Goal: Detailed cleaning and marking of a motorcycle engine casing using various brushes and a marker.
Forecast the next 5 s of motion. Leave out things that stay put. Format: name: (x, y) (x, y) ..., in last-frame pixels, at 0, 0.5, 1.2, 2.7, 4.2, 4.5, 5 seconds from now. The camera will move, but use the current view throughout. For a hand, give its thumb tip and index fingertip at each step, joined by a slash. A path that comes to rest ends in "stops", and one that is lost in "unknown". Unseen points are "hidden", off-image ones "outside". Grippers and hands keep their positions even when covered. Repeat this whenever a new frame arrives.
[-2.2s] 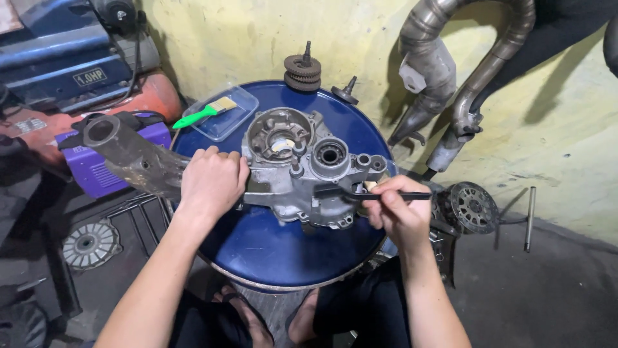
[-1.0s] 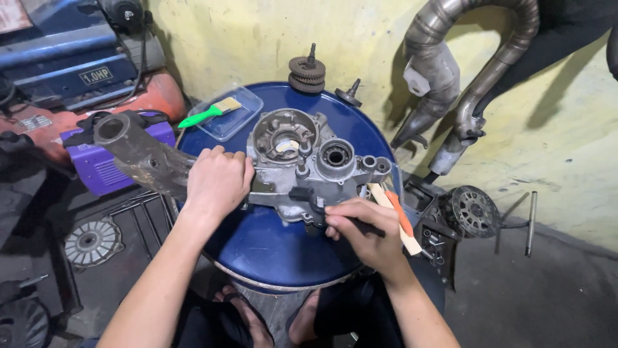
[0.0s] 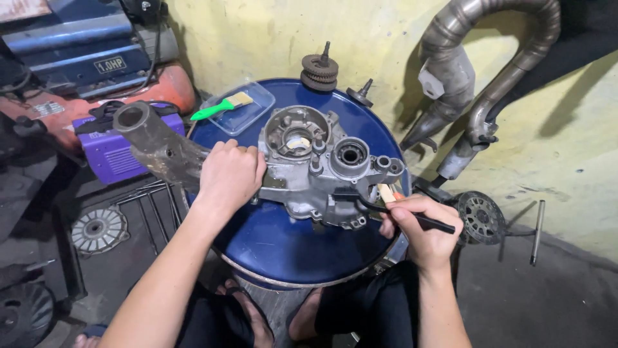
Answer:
black-handled cleaning brush: (392, 212) (388, 215) (359, 212) (401, 220) (367, 208) (366, 210) (410, 218)
right hand: (389, 209)/(385, 208) (384, 211)/(380, 214) (349, 214)/(348, 215) (393, 216)/(386, 219) (360, 207)/(356, 206) (358, 209)/(353, 210) (405, 206)/(394, 211)

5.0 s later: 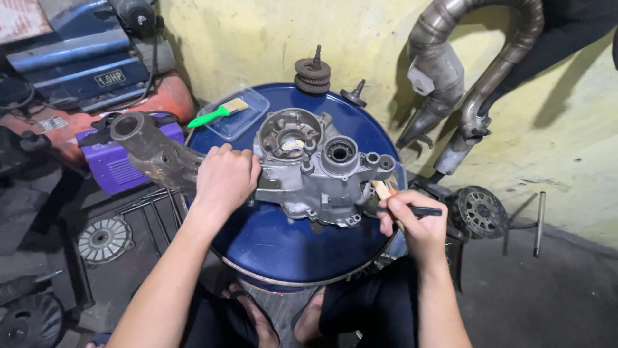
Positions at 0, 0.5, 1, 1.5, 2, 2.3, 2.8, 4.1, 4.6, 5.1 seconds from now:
black-handled cleaning brush: (398, 211) (390, 214) (403, 199) (404, 224) (387, 227) (368, 241) (373, 223) (378, 228) (364, 225) (367, 223)
right hand: (392, 199)/(383, 205) (388, 210)/(380, 213) (430, 204)/(410, 193) (427, 242)/(416, 224) (391, 233)/(391, 225) (375, 242)/(370, 234) (376, 226)/(370, 217) (374, 235)/(378, 230) (357, 224)/(362, 226) (365, 225)/(372, 228)

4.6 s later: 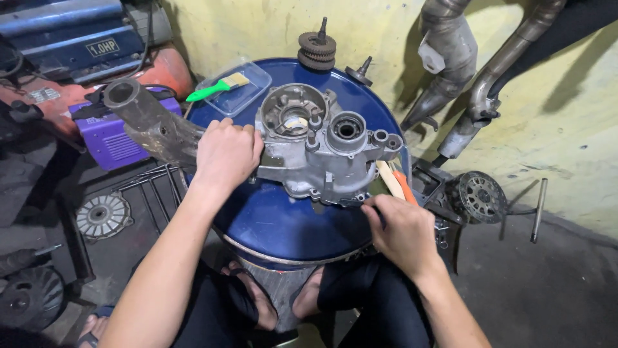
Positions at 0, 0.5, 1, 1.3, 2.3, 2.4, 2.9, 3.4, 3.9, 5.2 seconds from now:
black-handled cleaning brush: (370, 205) (373, 204) (381, 204) (372, 202) (377, 207) (379, 211) (359, 211) (388, 209) (359, 209) (390, 203)
right hand: (363, 204)/(367, 206) (371, 205)/(377, 209) (383, 205)/(391, 212) (372, 203)/(380, 211) (373, 213)/(383, 218) (373, 216)/(386, 221) (356, 216)/(359, 217) (385, 213)/(387, 213) (358, 215)/(358, 213) (390, 206)/(396, 209)

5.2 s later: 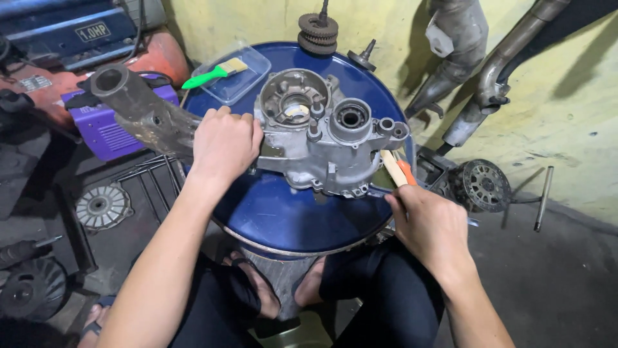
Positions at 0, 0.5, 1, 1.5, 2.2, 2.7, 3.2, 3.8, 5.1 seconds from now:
black-handled cleaning brush: (394, 195) (362, 199) (393, 191) (368, 198) (398, 194) (367, 203) (397, 207) (371, 211) (380, 215)
right hand: (393, 199)/(400, 202) (362, 204)/(368, 211) (395, 195)/(403, 201) (367, 196)/(372, 204) (403, 204)/(403, 204) (366, 209)/(365, 210) (401, 216)/(406, 218) (377, 218)/(382, 223) (382, 221)/(377, 216)

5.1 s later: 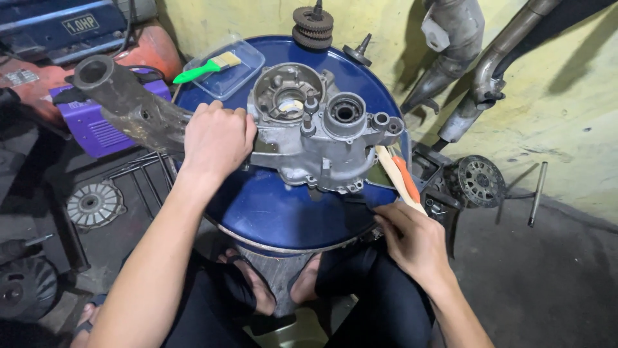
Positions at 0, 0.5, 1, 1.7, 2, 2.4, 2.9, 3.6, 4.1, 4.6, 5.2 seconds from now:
black-handled cleaning brush: (375, 211) (366, 207) (363, 209) (362, 208) (354, 210) (365, 214) (368, 216) (380, 217) (371, 213) (383, 218) (359, 215)
right hand: (377, 216)/(372, 212) (366, 214)/(363, 208) (362, 217)/(361, 211) (362, 213)/(360, 211) (355, 214)/(353, 210) (367, 216)/(364, 211) (369, 218)/(367, 215) (380, 220)/(380, 214) (370, 215)/(368, 212) (382, 219)/(383, 214) (360, 217)/(358, 210)

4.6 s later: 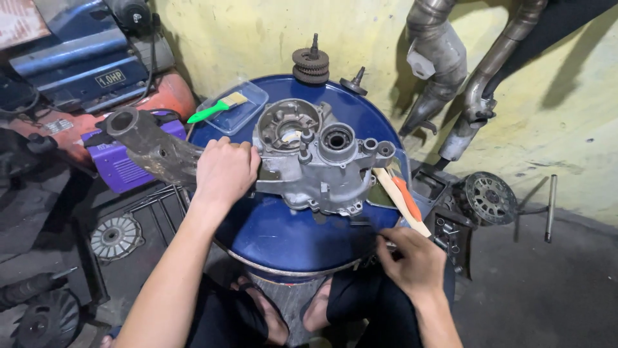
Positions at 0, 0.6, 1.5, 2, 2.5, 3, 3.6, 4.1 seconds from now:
black-handled cleaning brush: (381, 236) (359, 233) (364, 233) (387, 230) (358, 209) (401, 200) (400, 205) (370, 213)
right hand: (381, 237)/(381, 232) (359, 235)/(357, 229) (364, 232)/(364, 230) (384, 231)/(382, 230) (349, 215)/(352, 214) (398, 197)/(394, 196) (394, 200)/(392, 198) (366, 213)/(359, 210)

